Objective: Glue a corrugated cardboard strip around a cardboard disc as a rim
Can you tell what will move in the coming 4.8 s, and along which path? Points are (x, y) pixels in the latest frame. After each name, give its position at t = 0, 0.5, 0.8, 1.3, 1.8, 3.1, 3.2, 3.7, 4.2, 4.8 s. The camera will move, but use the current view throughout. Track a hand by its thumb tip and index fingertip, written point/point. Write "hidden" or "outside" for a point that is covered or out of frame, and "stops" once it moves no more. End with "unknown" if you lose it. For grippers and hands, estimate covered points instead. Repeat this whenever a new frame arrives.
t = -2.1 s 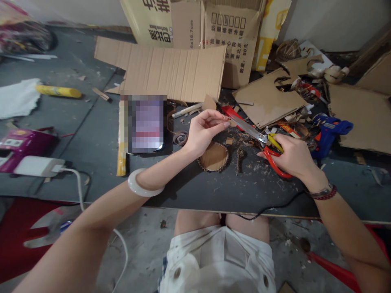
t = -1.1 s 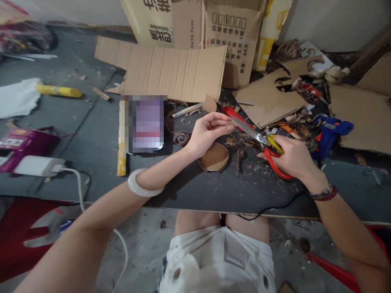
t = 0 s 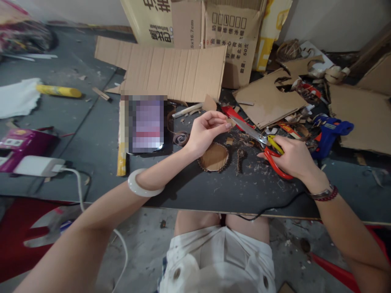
scissors with red and yellow handles: (265, 140) (266, 141) (276, 130) (281, 125) (282, 124) (276, 130) stops
small cardboard disc: (232, 123) (231, 122) (232, 123) (236, 130) (242, 142) (243, 146) (242, 147) (248, 152) stops
short corrugated cardboard strip: (240, 161) (240, 161) (240, 161) (240, 161) (240, 161) (240, 161) (240, 161) (244, 157) (244, 155) (253, 150)
left hand: (231, 126)/(225, 120) (230, 125)/(224, 119) (230, 124)/(226, 117) (236, 130)/(234, 126) (234, 143)/(245, 143) (239, 150)/(237, 149) (239, 151)/(237, 152) (243, 152)/(246, 152) (240, 160)/(246, 153) (242, 152)/(250, 149)
right hand: (259, 155)/(270, 149) (260, 155)/(272, 151) (267, 144)/(281, 144) (275, 137)/(284, 133) (276, 135)/(287, 130) (247, 160)/(248, 151) (246, 162)/(247, 152) (251, 158)/(249, 153) (254, 156)/(254, 160) (262, 151)/(264, 156)

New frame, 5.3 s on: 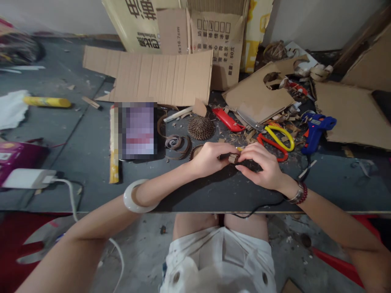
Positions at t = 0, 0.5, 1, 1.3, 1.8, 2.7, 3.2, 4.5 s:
small cardboard disc: (233, 158) (233, 158) (236, 156) (238, 155) (239, 155) (239, 153) (239, 153) (243, 148)
short corrugated cardboard strip: (238, 159) (237, 160) (236, 159) (236, 156) (237, 157) (236, 149) (236, 150) (239, 153)
left hand: (232, 156)/(239, 157) (239, 160)/(238, 161) (239, 166)/(245, 151) (241, 159)/(243, 151) (239, 154)/(241, 147) (237, 153)/(241, 144) (239, 158)/(242, 147) (237, 154)/(242, 144)
right hand: (239, 166)/(239, 164) (238, 166)/(235, 158) (241, 160)/(238, 159) (239, 161)/(238, 159) (240, 161)/(239, 152) (243, 159)/(236, 150) (242, 159)/(236, 151) (246, 152)/(244, 145)

